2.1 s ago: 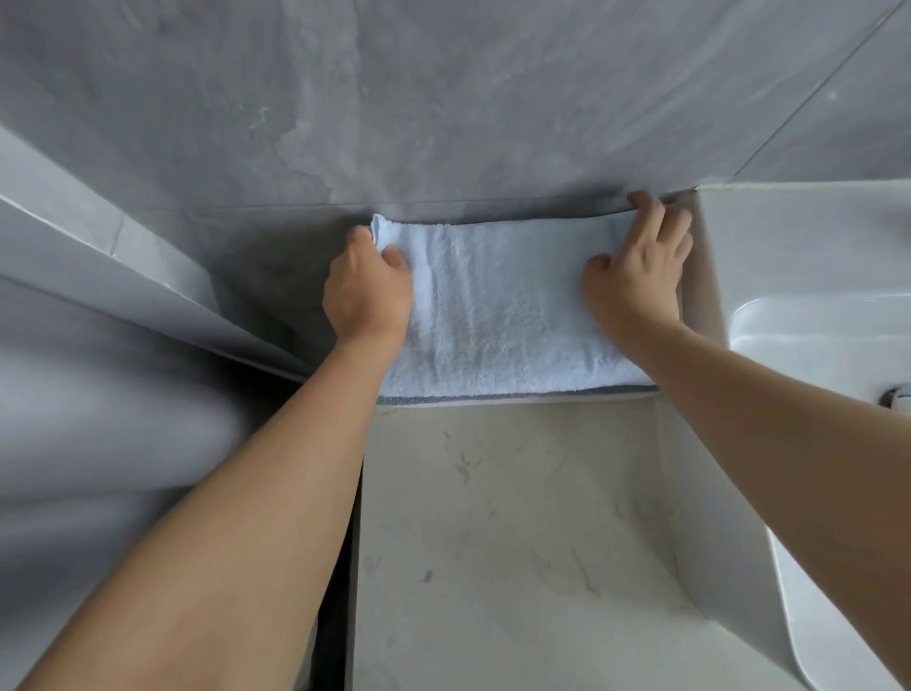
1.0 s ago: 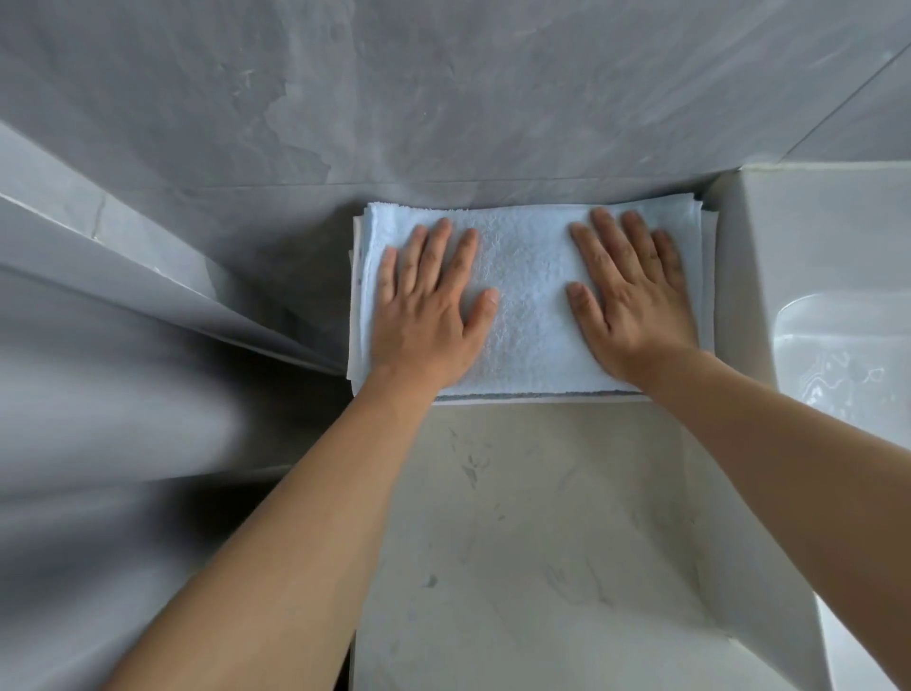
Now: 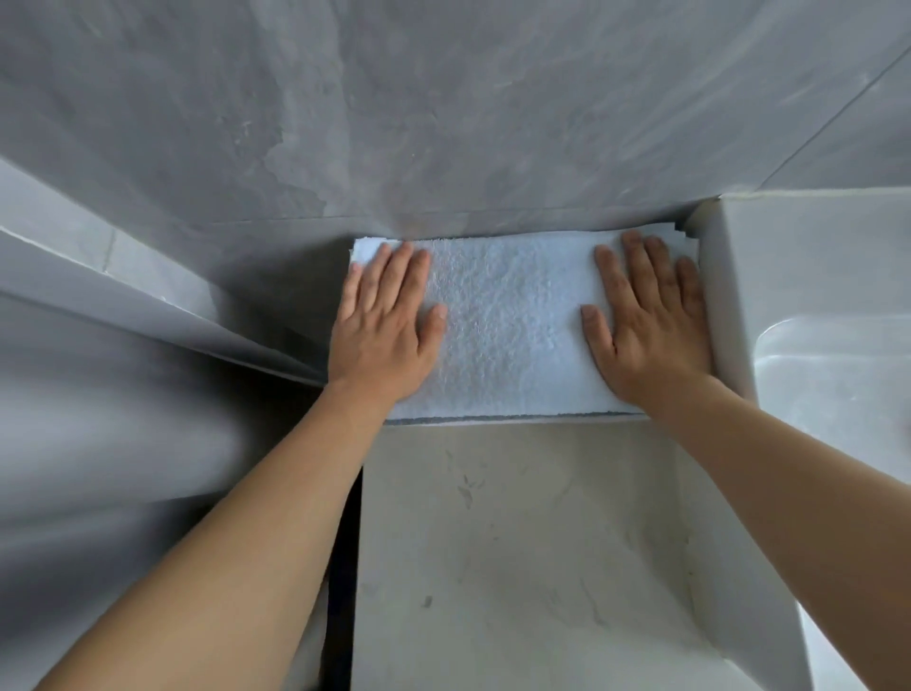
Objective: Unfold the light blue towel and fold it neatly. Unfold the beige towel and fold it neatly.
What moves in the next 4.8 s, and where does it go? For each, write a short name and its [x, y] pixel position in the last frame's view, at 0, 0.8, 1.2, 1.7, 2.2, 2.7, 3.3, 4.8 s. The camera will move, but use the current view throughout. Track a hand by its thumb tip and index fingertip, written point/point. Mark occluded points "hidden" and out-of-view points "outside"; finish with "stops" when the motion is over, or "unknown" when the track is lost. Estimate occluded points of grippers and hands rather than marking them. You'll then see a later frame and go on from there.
left hand: [434, 305]/[413, 251] [519, 522]/[497, 467] [662, 607]/[638, 542] outside outside outside outside outside
right hand: [589, 307]/[610, 250] [616, 560]/[610, 494] [849, 690]/[858, 599] outside outside outside outside outside

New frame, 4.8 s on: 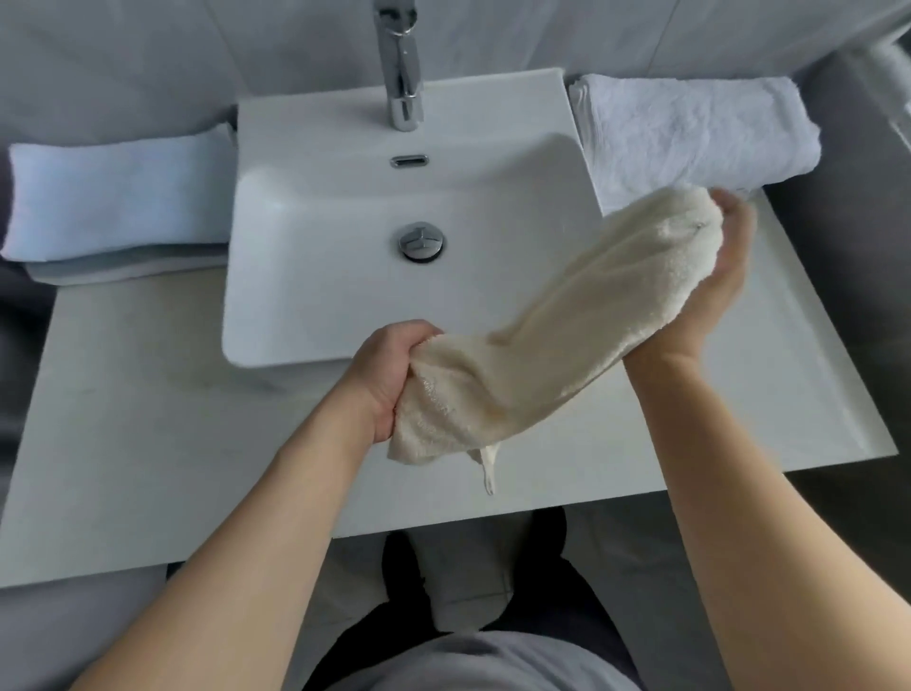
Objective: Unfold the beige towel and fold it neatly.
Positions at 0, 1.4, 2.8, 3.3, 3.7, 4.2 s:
beige towel with red stripe: [562, 331] [142, 420] [110, 277] [114, 286] [134, 292] [124, 291]
left hand: [448, 343]/[436, 355] [141, 349]/[141, 355] outside/[4, 184] [5, 187]/outside [44, 354]/[59, 365] [43, 387]/[64, 391]
right hand: [676, 255]/[689, 219] [197, 385]/[201, 386] [217, 158]/[220, 149] [198, 171]/[229, 147] [167, 342]/[192, 340] [174, 368]/[203, 370]

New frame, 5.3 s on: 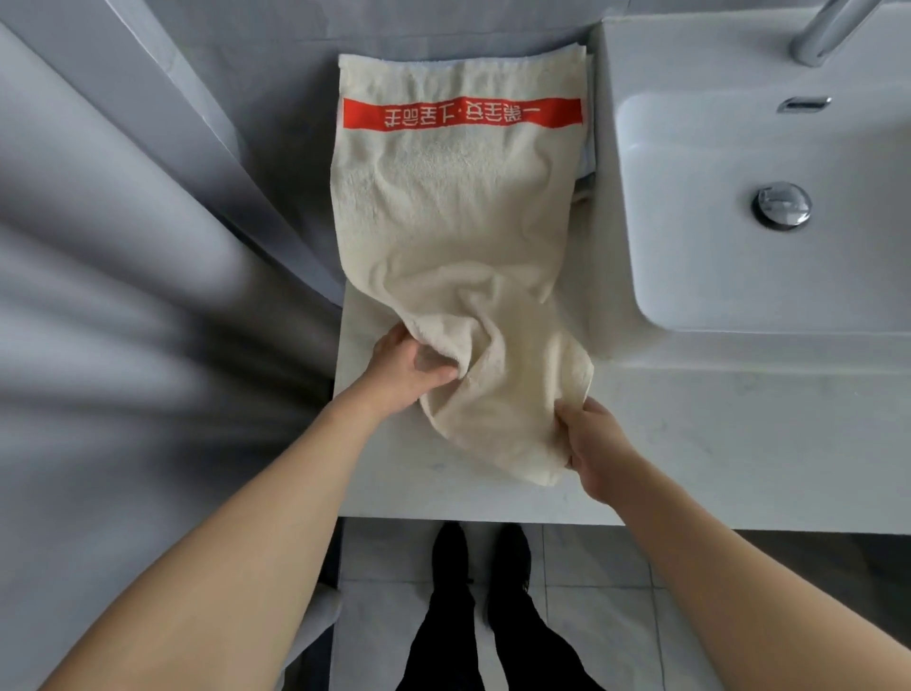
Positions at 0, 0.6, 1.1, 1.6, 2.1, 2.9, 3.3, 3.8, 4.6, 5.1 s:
beige towel with red stripe: [463, 264] [467, 267] [468, 284] [476, 306] [474, 320] [482, 308] [477, 306] [487, 299] stops
left hand: [456, 366]/[440, 327] [451, 378]/[443, 373] [361, 468]/[325, 447] [434, 340]/[419, 298] [438, 255]/[432, 206] [434, 251]/[431, 207] [432, 253]/[431, 209] [432, 254]/[430, 210] [488, 127]/[478, 84] [432, 123]/[410, 81]
right hand: [559, 406]/[545, 399] [583, 414]/[571, 434] [591, 456]/[601, 436] [505, 314]/[522, 271] [505, 312]/[526, 269] [559, 142]/[582, 112] [553, 113]/[566, 105] [499, 119]/[501, 89] [504, 119]/[511, 79] [505, 119]/[516, 78]

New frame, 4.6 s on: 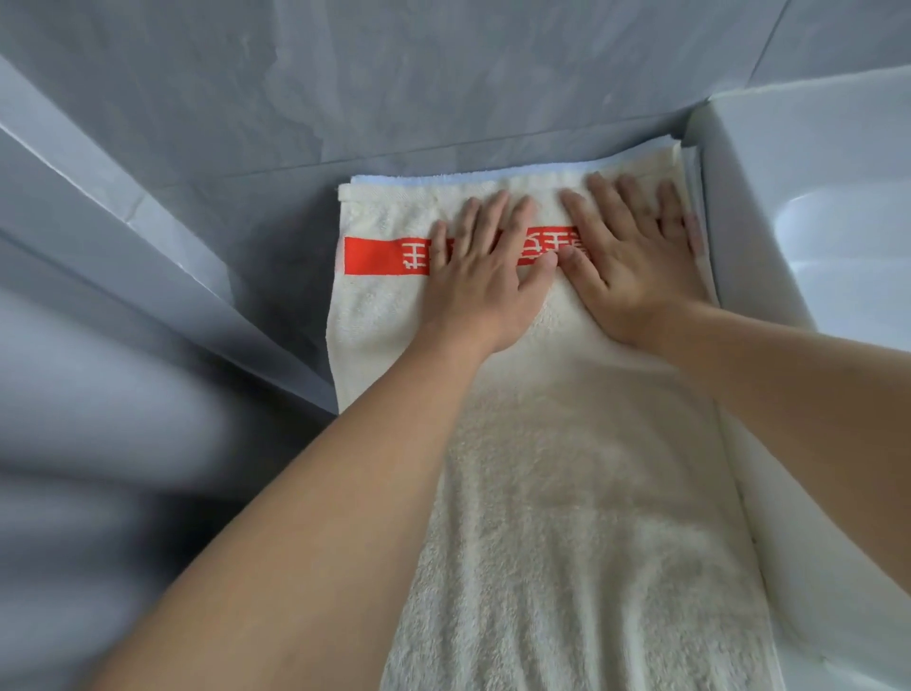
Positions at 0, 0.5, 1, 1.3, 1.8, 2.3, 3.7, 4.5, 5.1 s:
beige towel with red stripe: [548, 420] [548, 420] [548, 420] [548, 420] [548, 420] [548, 420] [548, 420] [534, 434] [530, 424]
left hand: [546, 254]/[526, 198] [465, 255]/[432, 202] [440, 262]/[391, 218] [510, 468]/[496, 395] [511, 465]/[497, 389] [509, 461]/[493, 388] outside/[396, 590] outside outside
right hand: [570, 242]/[574, 187] [572, 242]/[581, 184] [572, 242]/[586, 187] [570, 241]/[583, 186] [589, 238]/[602, 178] [573, 468]/[583, 396] [660, 667]/[662, 565] outside outside

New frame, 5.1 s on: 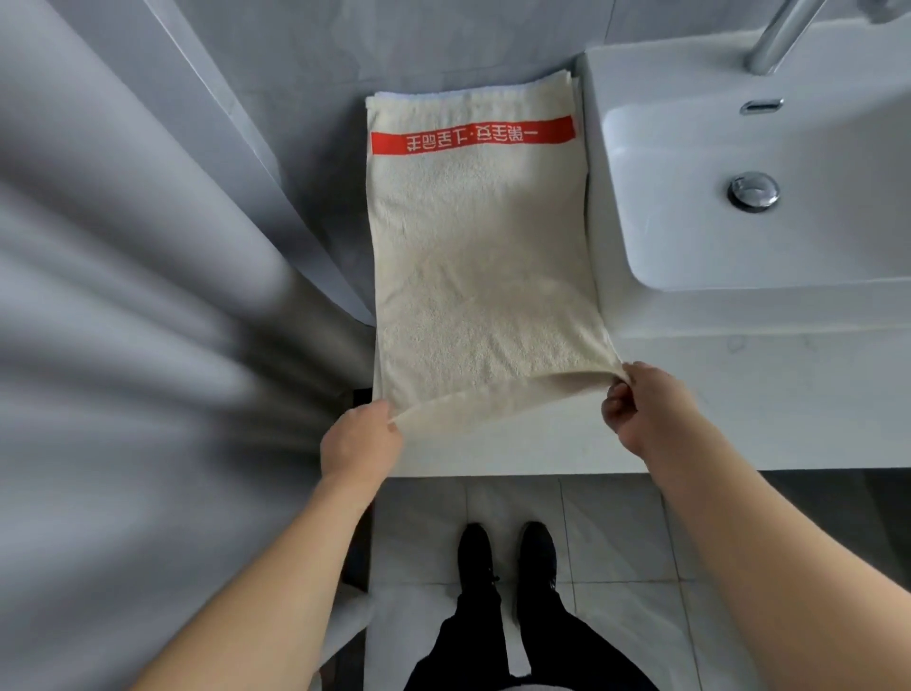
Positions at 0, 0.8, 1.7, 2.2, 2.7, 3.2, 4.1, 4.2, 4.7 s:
beige towel with red stripe: [487, 264] [483, 215] [488, 201] [482, 190] [474, 163] [467, 142] [467, 142] [467, 142] [470, 162]
left hand: [380, 422]/[383, 434] [356, 126]/[371, 139] [376, 101]/[370, 105] [424, 107]/[421, 109] [419, 107]/[426, 97] [410, 133]/[390, 105] [475, 260]/[470, 230] [462, 262]/[461, 233] [403, 281]/[422, 239]
right hand: [619, 373]/[625, 365] [594, 94]/[597, 117] [574, 79]/[579, 76] [501, 99]/[509, 89] [485, 127]/[486, 111] [528, 124]/[539, 94] [499, 256]/[509, 230] [508, 257]/[517, 230] [527, 276]/[517, 238]

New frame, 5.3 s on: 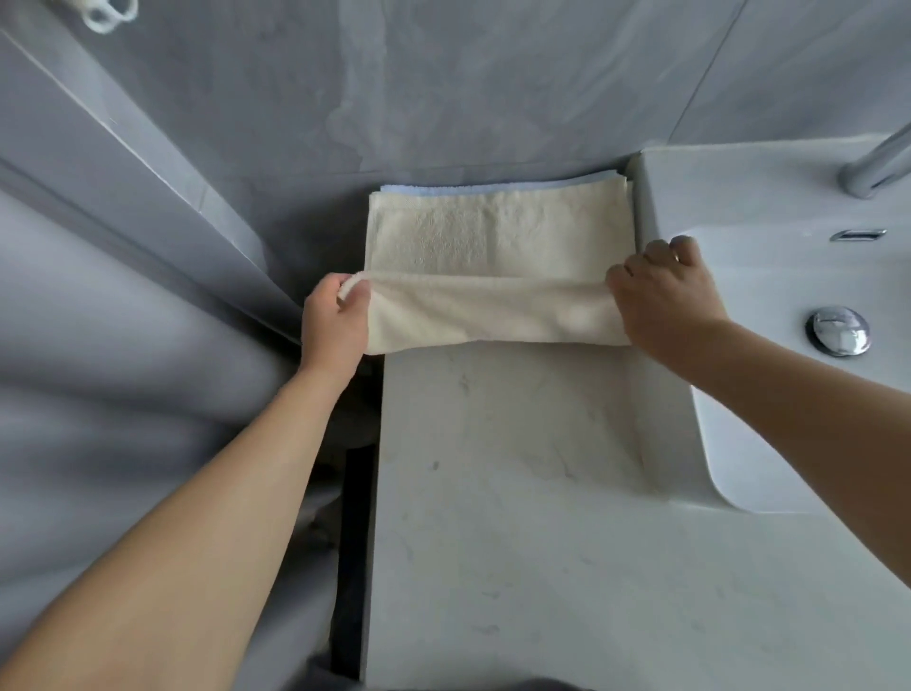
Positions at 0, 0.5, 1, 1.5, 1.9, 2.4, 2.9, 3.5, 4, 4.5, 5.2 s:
beige towel with red stripe: [498, 278] [501, 246] [508, 246] [499, 249] [499, 249] [499, 249] [499, 249] [499, 249] [504, 250] [505, 248] [494, 249]
left hand: [363, 282]/[368, 287] [367, 196]/[362, 212] [381, 198]/[373, 206] [499, 250]/[488, 207] [467, 239]/[444, 196] [431, 245]/[399, 203] [429, 238]/[398, 198] [376, 252]/[363, 243] [408, 245]/[358, 216] [392, 226]/[378, 224] [417, 255]/[411, 213]
right hand: [651, 299]/[639, 287] [650, 189]/[644, 182] [640, 181]/[646, 171] [530, 237]/[537, 199] [541, 235]/[549, 197] [551, 233]/[566, 194] [552, 231]/[566, 191] [542, 272]/[554, 292] [580, 254]/[588, 283] [594, 259]/[600, 270] [588, 220]/[586, 215]

